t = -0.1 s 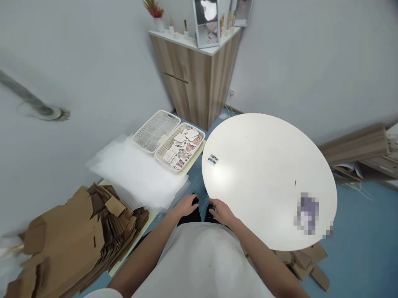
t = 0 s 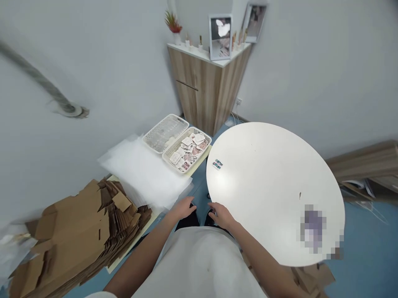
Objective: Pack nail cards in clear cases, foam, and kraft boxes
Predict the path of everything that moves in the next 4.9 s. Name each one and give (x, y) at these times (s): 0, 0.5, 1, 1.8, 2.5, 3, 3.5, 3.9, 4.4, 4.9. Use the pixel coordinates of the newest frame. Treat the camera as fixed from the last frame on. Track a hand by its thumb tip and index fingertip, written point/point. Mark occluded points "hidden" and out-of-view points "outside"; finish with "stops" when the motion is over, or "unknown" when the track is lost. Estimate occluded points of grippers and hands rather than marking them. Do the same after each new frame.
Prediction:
clear hinged plastic case: hidden hidden hidden (160, 145) (160, 140) (184, 174) (219, 202) (247, 209) (267, 209) (275, 213)
left hand: (197, 207)/(196, 198) (167, 206)/(165, 196) (159, 187)/(160, 178) (161, 151)/(161, 146) (160, 152)/(157, 146) (177, 175)/(177, 165) (215, 198)/(216, 191) (245, 204)/(243, 198) (264, 211)/(259, 205) (277, 224)/(278, 219)
right hand: (211, 214)/(207, 204) (184, 207)/(181, 199) (167, 185)/(165, 181) (164, 148)/(165, 143) (165, 142)/(166, 141) (188, 177)/(189, 174) (222, 212)/(227, 201) (257, 214)/(257, 206) (276, 213)/(273, 207) (279, 215)/(277, 207)

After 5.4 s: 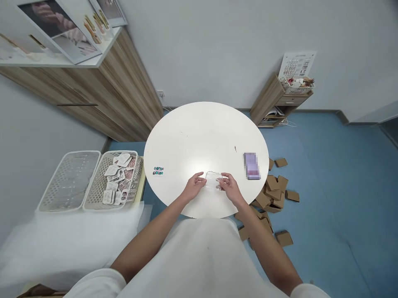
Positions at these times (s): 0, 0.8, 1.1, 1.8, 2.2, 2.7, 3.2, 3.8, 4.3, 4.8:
clear hinged plastic case: (213, 180) (216, 180) (218, 182) (221, 182) (221, 183) (219, 182) (219, 183) (220, 178) (220, 177) (220, 174)
left hand: (206, 180)/(204, 173) (210, 179)/(210, 174) (212, 179)/(213, 174) (220, 194)/(214, 175) (220, 196)/(214, 177) (216, 190)/(211, 178) (216, 193)/(213, 188) (217, 189)/(213, 184) (216, 192)/(214, 183) (217, 189)/(215, 180)
right hand: (220, 181)/(221, 174) (227, 183)/(226, 176) (225, 194)/(222, 182) (228, 193)/(227, 184) (228, 194)/(227, 184) (225, 190)/(225, 181) (228, 174)/(223, 177) (225, 188)/(225, 181) (225, 189)/(224, 183) (224, 187)/(224, 179)

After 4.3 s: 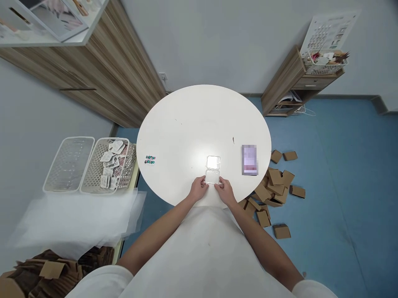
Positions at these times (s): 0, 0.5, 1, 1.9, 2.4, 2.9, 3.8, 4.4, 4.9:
white card with teal nails: (150, 160) (150, 160) (150, 160) (150, 160) (150, 160) (152, 162) (188, 173) (213, 174) (213, 173)
left hand: (207, 186)/(207, 177) (208, 183)/(207, 173) (208, 183)/(206, 173) (172, 183)/(173, 181) (148, 170)/(143, 158) (150, 166)/(150, 156) (184, 181)/(186, 167) (209, 181)/(209, 167) (209, 182)/(207, 169)
right hand: (216, 184)/(216, 178) (215, 182)/(217, 173) (215, 183)/(219, 173) (211, 185)/(213, 179) (169, 177)/(172, 168) (157, 168)/(159, 157) (192, 181)/(195, 167) (217, 181)/(218, 168) (217, 183)/(219, 168)

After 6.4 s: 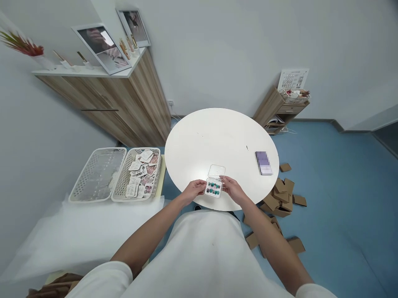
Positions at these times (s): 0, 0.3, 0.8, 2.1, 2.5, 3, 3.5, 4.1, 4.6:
white card with teal nails: (213, 188) (212, 188) (209, 187) (217, 179) (205, 180) (183, 172) (179, 167) stops
clear hinged plastic case: (215, 183) (212, 184) (209, 186) (217, 179) (205, 180) (183, 172) (179, 167) stops
left hand: (207, 186)/(208, 186) (205, 185)/(205, 186) (203, 184)/(204, 185) (215, 188)/(210, 177) (203, 188)/(199, 178) (181, 180)/(178, 171) (177, 176)/(175, 167) (178, 180)/(172, 171) (162, 222)/(156, 217)
right hand: (223, 181)/(219, 178) (220, 179)/(217, 175) (217, 188)/(217, 179) (224, 182)/(222, 173) (212, 187)/(208, 176) (189, 178)/(187, 169) (183, 174)/(183, 165) (185, 178)/(186, 164) (182, 202)/(175, 195)

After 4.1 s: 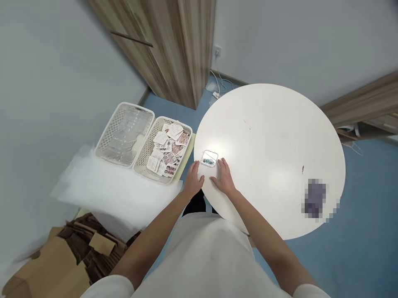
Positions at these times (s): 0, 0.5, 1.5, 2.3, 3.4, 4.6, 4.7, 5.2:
white foam sheet: hidden hidden (100, 205) (99, 196) (110, 207) (101, 250) (121, 238) (216, 219)
left hand: (203, 176)/(200, 162) (176, 214)/(172, 205) (147, 215)/(140, 203) (138, 201)/(136, 195) (145, 205)/(147, 206) (128, 248)/(129, 245) (134, 254)/(136, 249) (193, 233)/(195, 232)
right hand: (212, 177)/(219, 160) (203, 211)/(197, 199) (154, 213)/(148, 207) (142, 196)/(135, 195) (142, 196)/(143, 190) unknown

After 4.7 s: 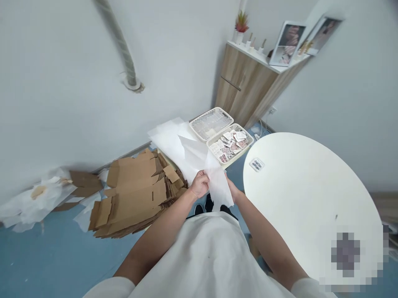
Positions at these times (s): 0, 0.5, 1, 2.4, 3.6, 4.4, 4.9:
white card with teal nails: (257, 165) (257, 165) (257, 165) (257, 165) (289, 206) (292, 217) (292, 217)
clear hinged plastic case: (257, 165) (257, 165) (257, 165) (257, 165) (289, 205) (292, 217) (293, 216)
white foam sheet: (206, 168) (271, 192) (306, 214) (295, 210) stops
left hand: (209, 182)/(212, 180) (242, 199)/(244, 199) (272, 214)/(272, 209) (262, 194)/(264, 187) (280, 201)/(285, 200) (284, 218)/(287, 214) (272, 226)/(279, 218)
right hand: (225, 174)/(215, 179) (300, 197)/(311, 190) (328, 231)/(327, 225) (294, 218)/(297, 210) (290, 222)/(292, 210) (293, 234)/(296, 221) (284, 236)/(283, 232)

